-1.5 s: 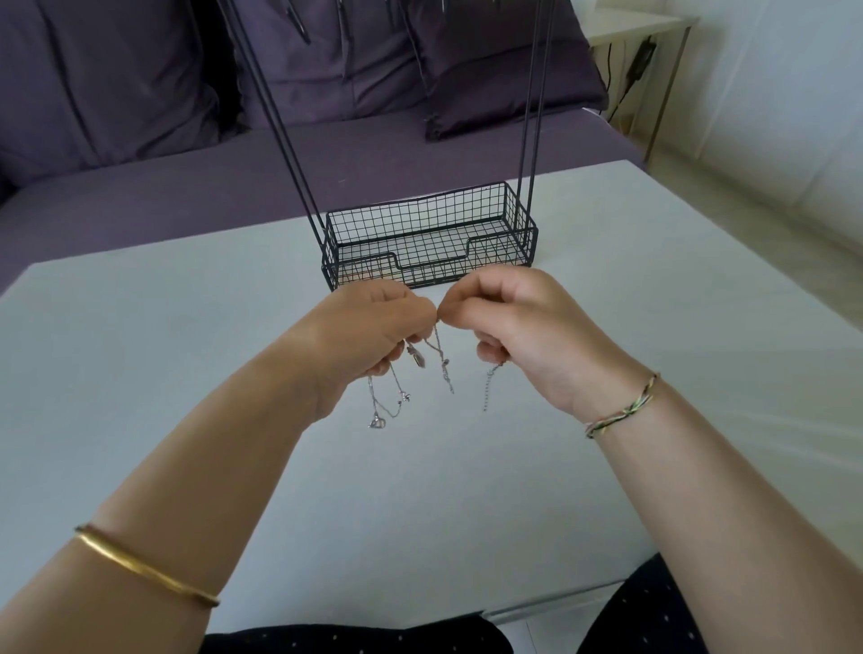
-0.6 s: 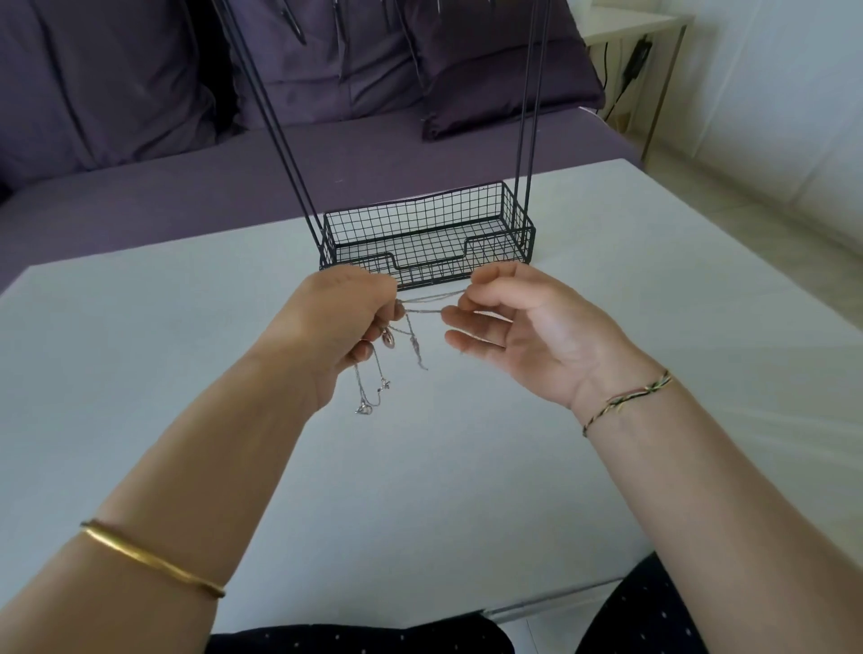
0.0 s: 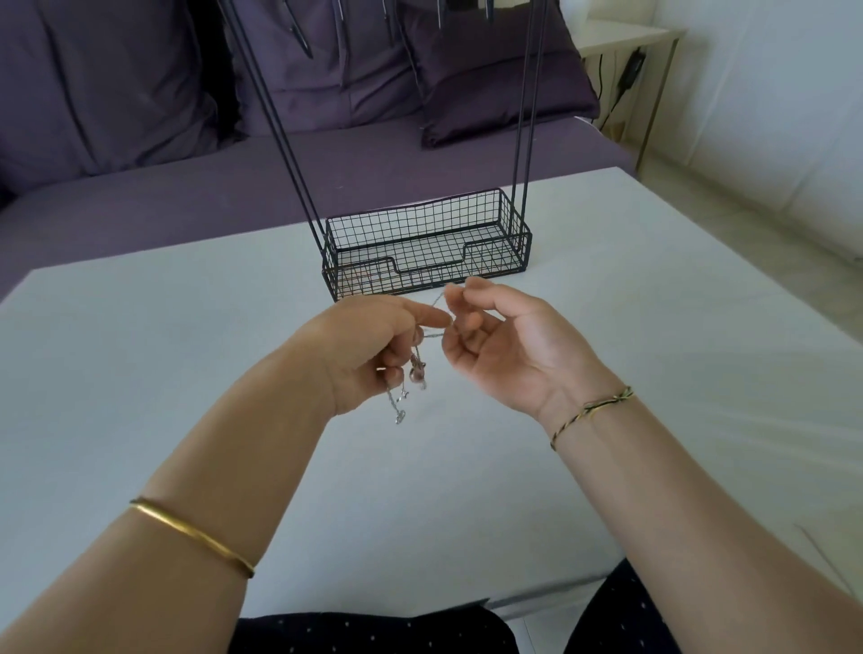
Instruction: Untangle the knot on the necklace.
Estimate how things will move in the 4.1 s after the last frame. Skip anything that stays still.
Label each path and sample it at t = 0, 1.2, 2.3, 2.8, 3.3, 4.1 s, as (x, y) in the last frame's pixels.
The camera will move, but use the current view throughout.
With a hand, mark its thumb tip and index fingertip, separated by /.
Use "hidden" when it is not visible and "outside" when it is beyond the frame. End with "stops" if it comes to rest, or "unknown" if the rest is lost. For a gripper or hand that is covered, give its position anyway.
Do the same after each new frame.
tangled silver necklace: (417, 356) (402, 350) (397, 355) (405, 353) (404, 345) (411, 358)
left hand: (387, 364)/(444, 336) (411, 332)/(455, 301) (405, 334)/(444, 334) (406, 321)/(449, 319) (406, 317)/(449, 285) (420, 335)/(467, 284)
right hand: (455, 292)/(469, 281) (433, 362)/(425, 337) (465, 297)/(471, 318) (452, 306)/(458, 317) (445, 332)/(440, 318) (448, 314)/(448, 315)

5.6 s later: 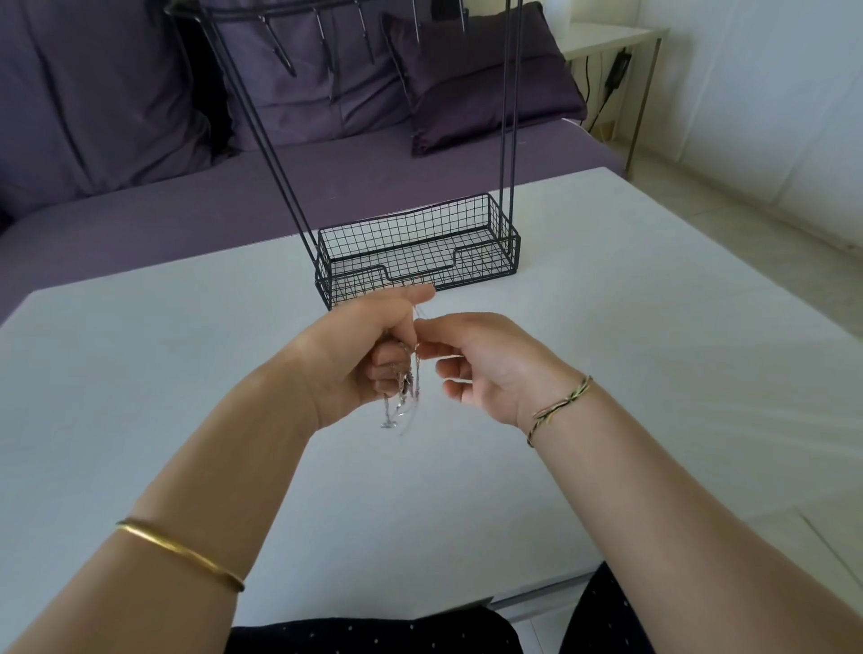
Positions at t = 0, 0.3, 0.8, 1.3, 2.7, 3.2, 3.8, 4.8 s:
tangled silver necklace: (409, 375) (394, 357) (390, 357) (409, 343) (391, 334) (386, 327) (394, 320) (397, 345)
left hand: (411, 342)/(449, 295) (395, 332)/(416, 319) (385, 332)/(420, 335) (416, 313)/(414, 318) (370, 272)/(379, 281) (346, 264)/(360, 282) (363, 272)/(367, 277) (403, 275)/(390, 317)
right hand: (411, 328)/(418, 339) (450, 319)/(449, 323) (470, 316)/(464, 313) (461, 323)/(460, 321) (409, 331)/(420, 329) (432, 315)/(425, 336) (426, 325)/(420, 330) (430, 331)/(425, 332)

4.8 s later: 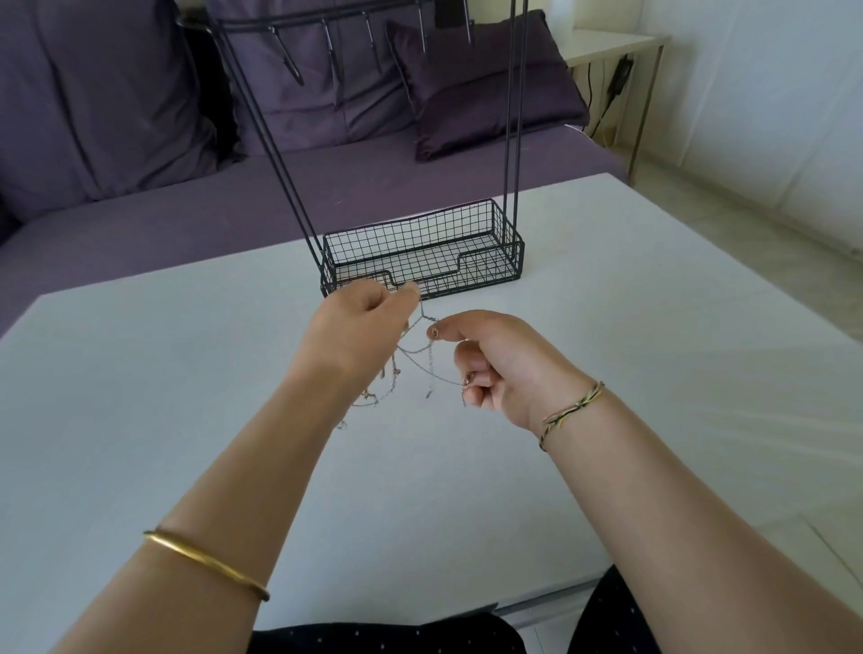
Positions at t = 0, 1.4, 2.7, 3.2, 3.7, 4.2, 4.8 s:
tangled silver necklace: (402, 351) (414, 350) (401, 359) (403, 365) (408, 368) (401, 366) (403, 335)
left hand: (408, 281)/(396, 323) (363, 279)/(383, 313) (385, 273)/(412, 312) (379, 278)/(427, 333) (379, 269)/(417, 319) (368, 274)/(407, 314) (355, 295)/(385, 276)
right hand: (435, 337)/(430, 337) (450, 323)/(445, 308) (446, 317)/(440, 301) (453, 307)/(445, 299) (439, 320)/(444, 336) (425, 325)/(425, 327) (434, 323)/(434, 325)

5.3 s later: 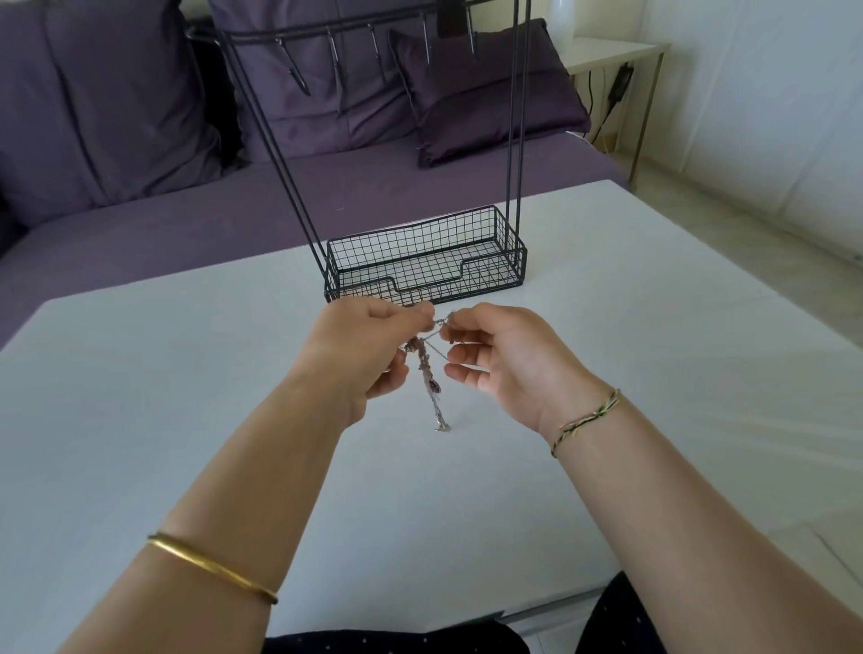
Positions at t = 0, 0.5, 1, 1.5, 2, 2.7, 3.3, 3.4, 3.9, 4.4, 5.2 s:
tangled silver necklace: (423, 359) (439, 375) (416, 378) (425, 378) (434, 379) (450, 381) (400, 383) (401, 383) (439, 382) (446, 386) (432, 388)
left hand: (434, 302)/(431, 326) (404, 286)/(412, 311) (405, 286)/(415, 314) (420, 287)/(423, 317) (414, 286)/(415, 312) (392, 279)/(420, 314) (409, 305)/(415, 319) (414, 303)/(415, 316) (397, 316)/(406, 316) (378, 326)/(406, 322) (396, 282)/(434, 330)
right hand: (447, 320)/(445, 325) (445, 329)/(444, 329) (458, 309)/(451, 310) (464, 323)/(452, 310) (438, 328)/(435, 340) (447, 305)/(444, 312) (453, 301)/(454, 309) (454, 298)/(455, 307) (459, 294)/(461, 300) (480, 302)/(480, 306) (469, 334)/(468, 315)

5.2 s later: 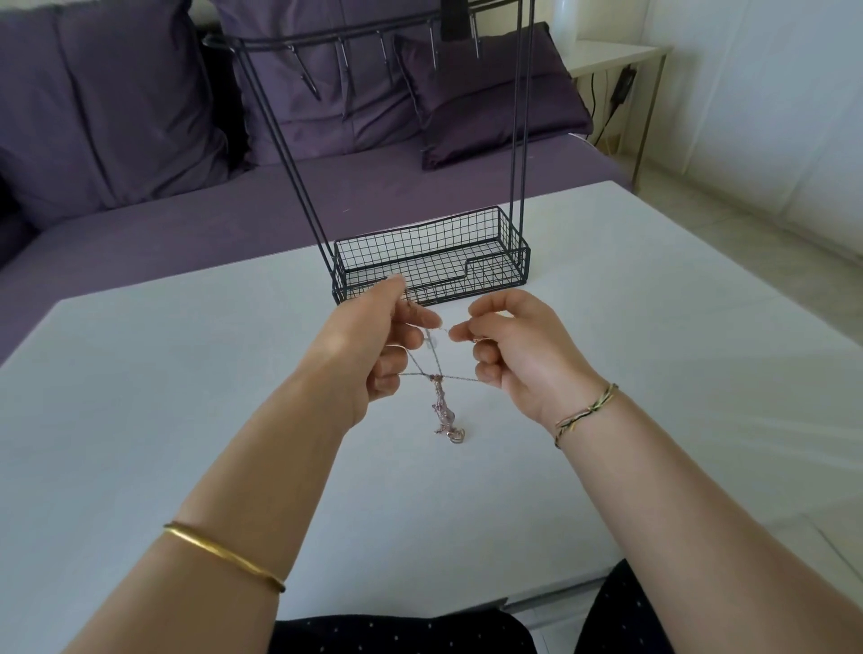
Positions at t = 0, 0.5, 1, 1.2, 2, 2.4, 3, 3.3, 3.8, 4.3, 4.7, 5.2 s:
tangled silver necklace: (438, 382) (438, 373) (448, 375) (449, 375) (451, 356) (446, 356) (445, 365) (455, 372) (457, 371) (444, 355) (444, 362) (469, 377)
left hand: (403, 279)/(440, 325) (400, 272)/(438, 328) (419, 277)/(434, 326) (419, 277)/(438, 329) (414, 278)/(414, 306) (416, 266)/(447, 308) (441, 258)/(446, 302) (459, 267)/(456, 305) (459, 267)/(448, 300) (443, 265)/(425, 304) (421, 319)/(425, 337) (402, 342)/(411, 328)
right hand: (474, 330)/(473, 312) (462, 330)/(440, 323) (427, 320)/(429, 329) (419, 311)/(430, 336) (454, 299)/(482, 330) (445, 329)/(460, 323) (436, 330)/(450, 319) (456, 340)/(446, 328) (460, 333)/(448, 318) (475, 326)/(482, 311) (483, 312)/(487, 302) (474, 307)/(466, 316)

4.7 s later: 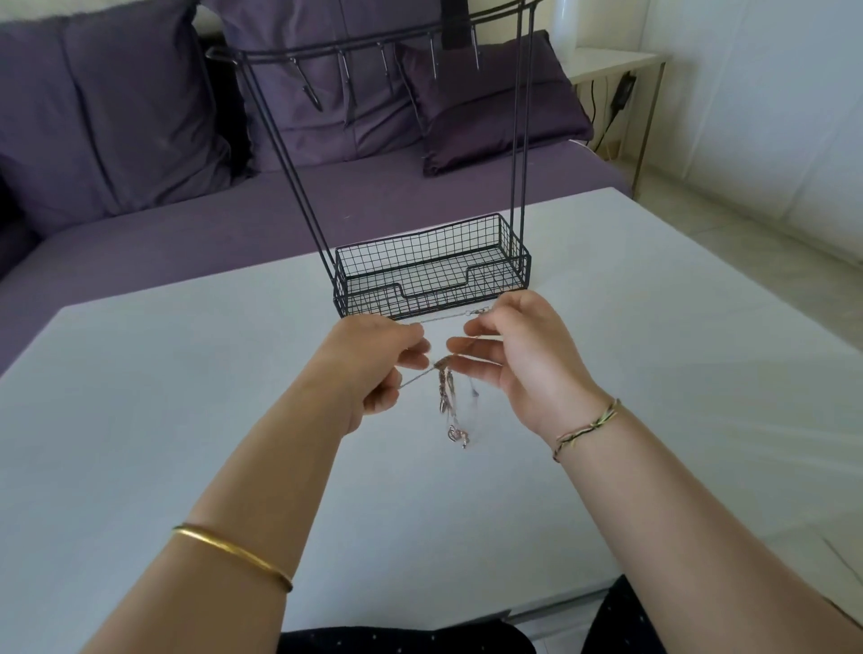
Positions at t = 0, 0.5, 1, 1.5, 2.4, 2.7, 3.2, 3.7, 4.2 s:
tangled silver necklace: (445, 371) (470, 387) (472, 385) (437, 363) (436, 365) (430, 368) (440, 375) (431, 387) (426, 377)
left hand: (421, 328)/(426, 346) (403, 351)/(412, 337) (479, 371)/(484, 364) (431, 326)/(439, 336) (409, 341)/(421, 324) (407, 351)/(412, 339) (424, 365)/(432, 360) (418, 342)/(425, 344) (404, 336)/(427, 351)
right hand: (484, 321)/(487, 311) (475, 316)/(467, 326) (481, 292)/(467, 300) (488, 312)/(481, 311) (453, 380)/(442, 372) (437, 367)/(445, 371) (445, 358)/(446, 359) (443, 345)/(442, 358) (450, 349)/(445, 361)

